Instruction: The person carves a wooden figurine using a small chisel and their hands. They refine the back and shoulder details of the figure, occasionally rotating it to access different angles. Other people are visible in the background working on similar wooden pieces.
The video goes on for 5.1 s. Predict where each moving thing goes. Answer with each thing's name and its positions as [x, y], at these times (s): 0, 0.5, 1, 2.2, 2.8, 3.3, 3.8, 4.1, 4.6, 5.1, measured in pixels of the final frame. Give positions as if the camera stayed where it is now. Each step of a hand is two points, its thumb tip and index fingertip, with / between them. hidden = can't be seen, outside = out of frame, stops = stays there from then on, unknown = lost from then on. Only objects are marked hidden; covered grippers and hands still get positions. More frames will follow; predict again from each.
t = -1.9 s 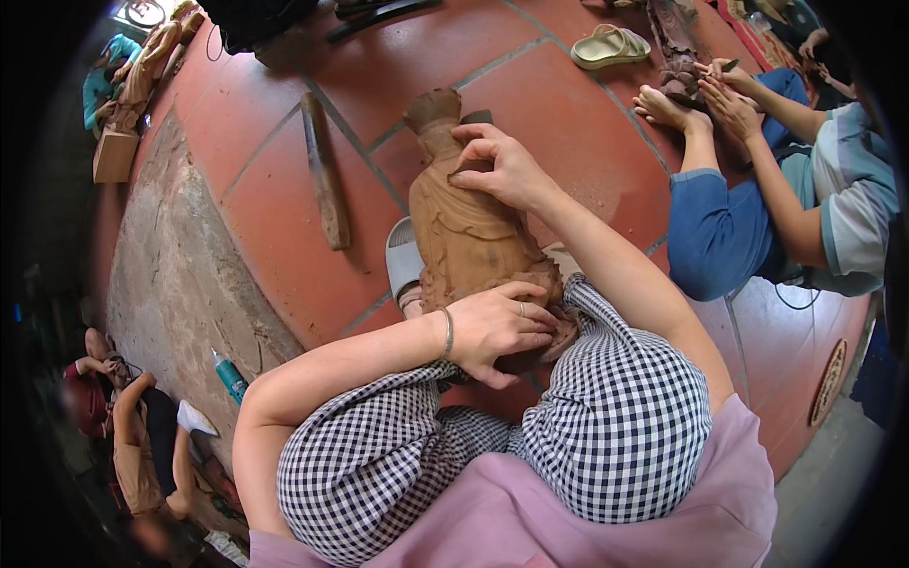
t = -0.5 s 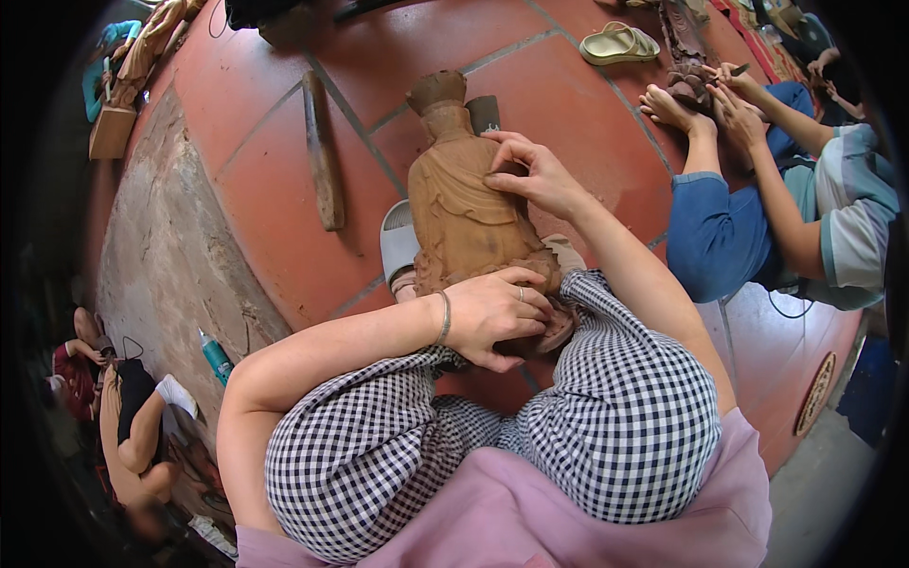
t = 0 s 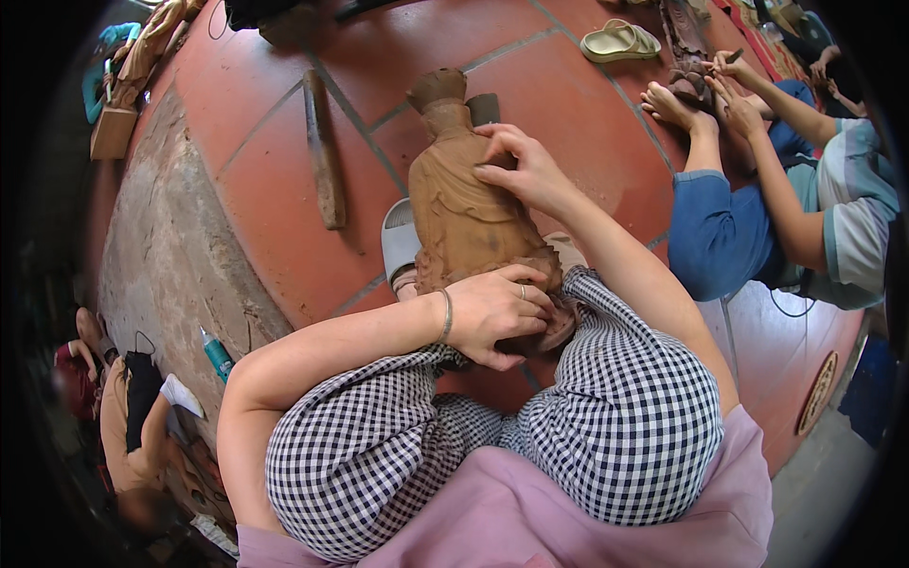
light brown carved wooden figurine: [469, 219] [467, 218] [467, 217] [472, 218] [467, 219] [471, 210] [481, 200] [481, 200] [472, 223] [473, 225]
small folded brown sandpaper: [496, 160] [474, 153] [455, 139] [511, 174] [455, 145] [557, 210] [499, 229] [485, 224] [471, 177] [480, 180]
left hand: [515, 358]/[545, 328] [516, 359]/[545, 327] [515, 358]/[543, 327] [518, 359]/[547, 329] [515, 358]/[543, 327] [534, 302]/[537, 282] [488, 224]/[480, 205] [488, 219]/[487, 192] [480, 182]/[470, 170] [484, 181]/[481, 169]
right hand: [474, 173]/[486, 165] [455, 163]/[470, 155] [439, 151]/[457, 143] [493, 188]/[501, 179] [438, 157]/[452, 146] [540, 214]/[552, 205] [525, 258]/[526, 249] [511, 271]/[501, 260] [524, 244]/[527, 211] [517, 246]/[519, 206]

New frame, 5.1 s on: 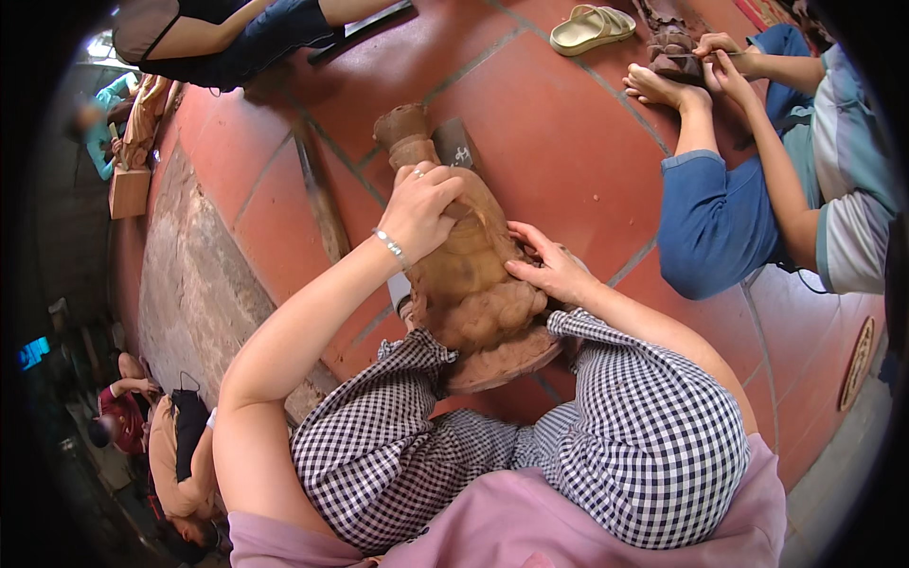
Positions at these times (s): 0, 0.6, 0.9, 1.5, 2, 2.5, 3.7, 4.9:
small folded brown sandpaper: [454, 210] [448, 211] [421, 213] [460, 208] [429, 200] [419, 190] [449, 195] [364, 195]
left hand: [460, 210]/[452, 200] [456, 210]/[452, 200] [431, 215]/[423, 206] [468, 212]/[460, 201] [441, 206]/[433, 194] [440, 199]/[429, 188] [460, 203]/[454, 191] [379, 199]/[368, 191]

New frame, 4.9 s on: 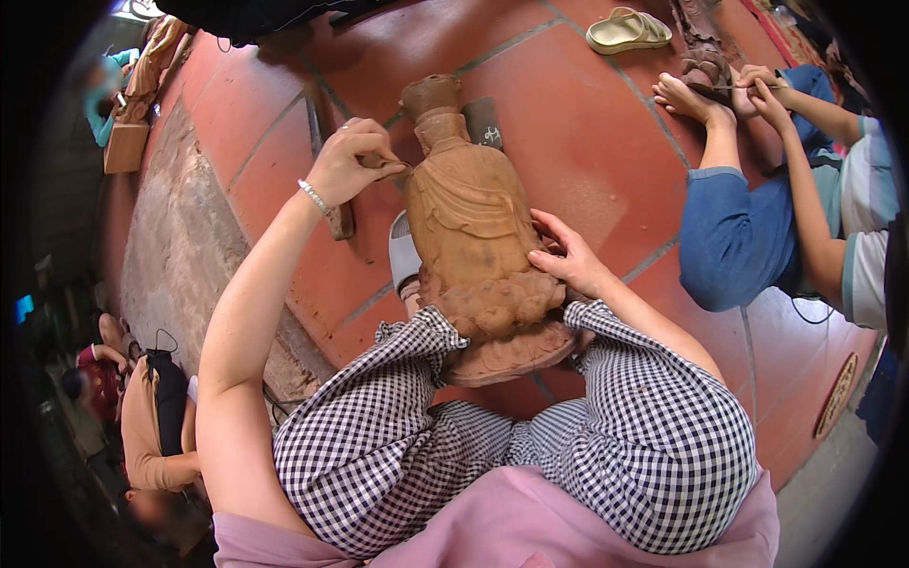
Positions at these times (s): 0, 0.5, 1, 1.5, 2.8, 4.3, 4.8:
small folded brown sandpaper: [381, 163] [453, 168] [452, 177] [467, 196] [468, 203] [480, 208] [479, 209]
left hand: [396, 169]/[386, 159] [468, 177]/[457, 163] [467, 190]/[456, 173] [481, 200]/[470, 190] [473, 203]/[467, 194] [489, 208]/[476, 199] [486, 207]/[476, 198]

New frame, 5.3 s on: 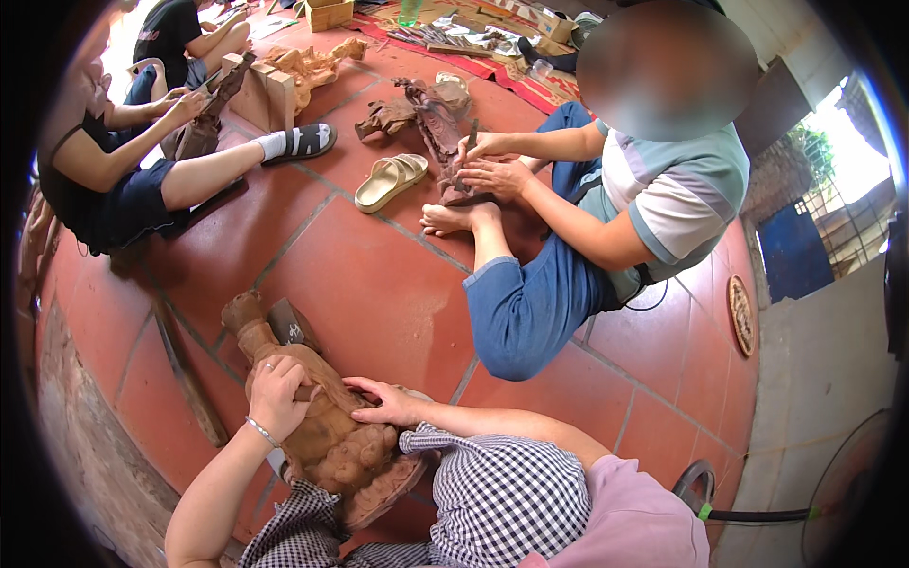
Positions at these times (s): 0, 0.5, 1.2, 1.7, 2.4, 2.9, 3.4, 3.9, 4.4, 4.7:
small folded brown sandpaper: [307, 392] [302, 394] [297, 402] [312, 399] [312, 397] [315, 396] [318, 407] [337, 400] [326, 405] [330, 396]
left hand: [314, 390]/[301, 388] [306, 395]/[299, 389] [292, 402]/[293, 397] [302, 401]/[306, 393] [313, 398]/[310, 392] [314, 395]/[309, 390] [319, 407]/[310, 403] [331, 400]/[322, 401] [320, 405]/[318, 397] [323, 399]/[317, 398]

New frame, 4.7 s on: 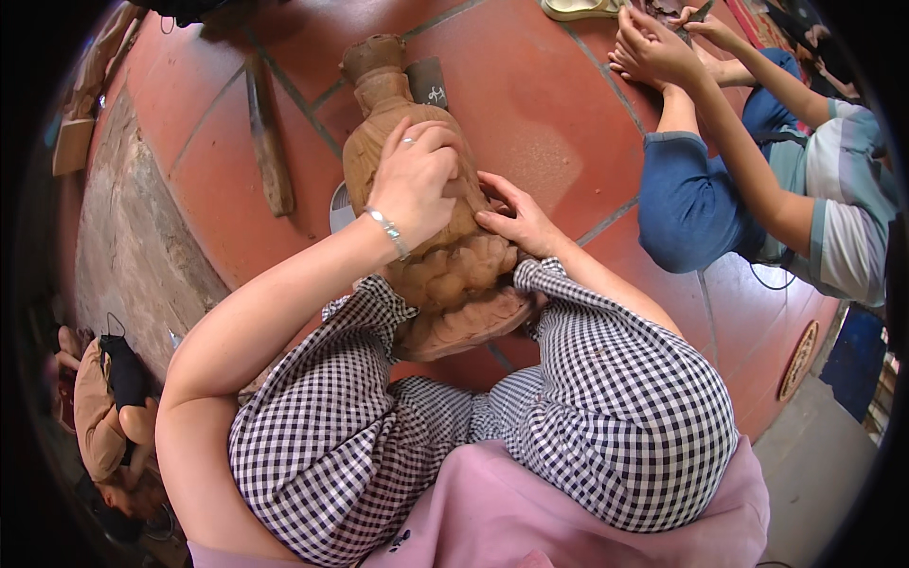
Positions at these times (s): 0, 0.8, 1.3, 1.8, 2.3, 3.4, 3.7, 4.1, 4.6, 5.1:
small folded brown sandpaper: [453, 187] [456, 199] [431, 190] [396, 216] [402, 215] [396, 210] [439, 226] [401, 214] [437, 225] [435, 210]
left hand: [441, 188]/[438, 184] [450, 197]/[445, 191] [425, 187]/[416, 183] [402, 212]/[395, 205] [408, 206]/[401, 203] [392, 195]/[395, 194] [428, 209]/[435, 207] [390, 202]/[399, 205] [427, 213]/[437, 207] [436, 197]/[434, 195]

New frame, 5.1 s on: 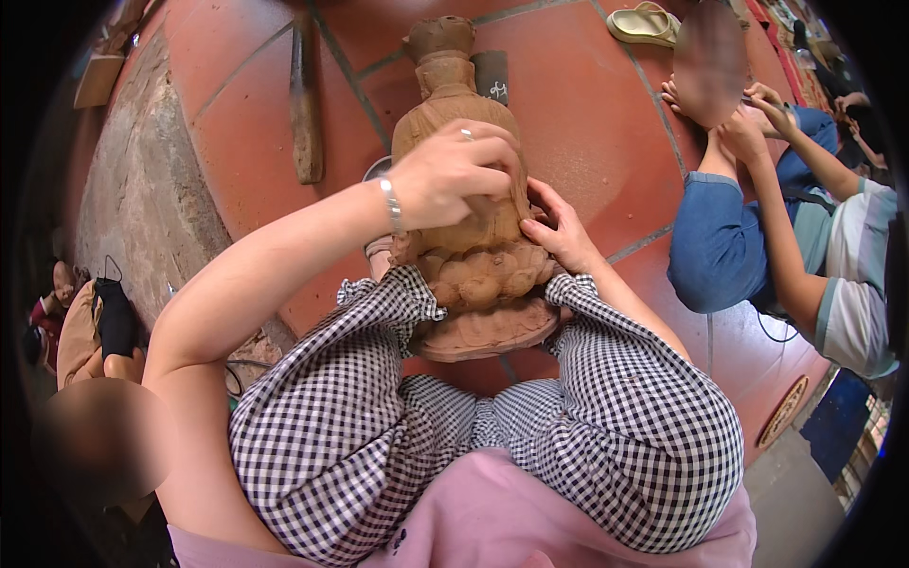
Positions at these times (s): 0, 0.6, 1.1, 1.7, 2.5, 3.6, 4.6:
small folded brown sandpaper: [480, 204] [523, 141] [517, 186] [506, 187] [509, 183] [506, 168] [515, 180]
left hand: [482, 192]/[483, 190] [518, 168]/[476, 107] [478, 346]/[507, 326] [477, 344]/[507, 324] [481, 343]/[506, 324] [480, 342]/[502, 325] [478, 341]/[498, 324]
right hand: [517, 222]/[519, 177] [539, 136]/[518, 128] [493, 184]/[508, 181] [509, 189]/[495, 176] [506, 188]/[502, 163] [479, 177]/[491, 179] [491, 184]/[504, 192]

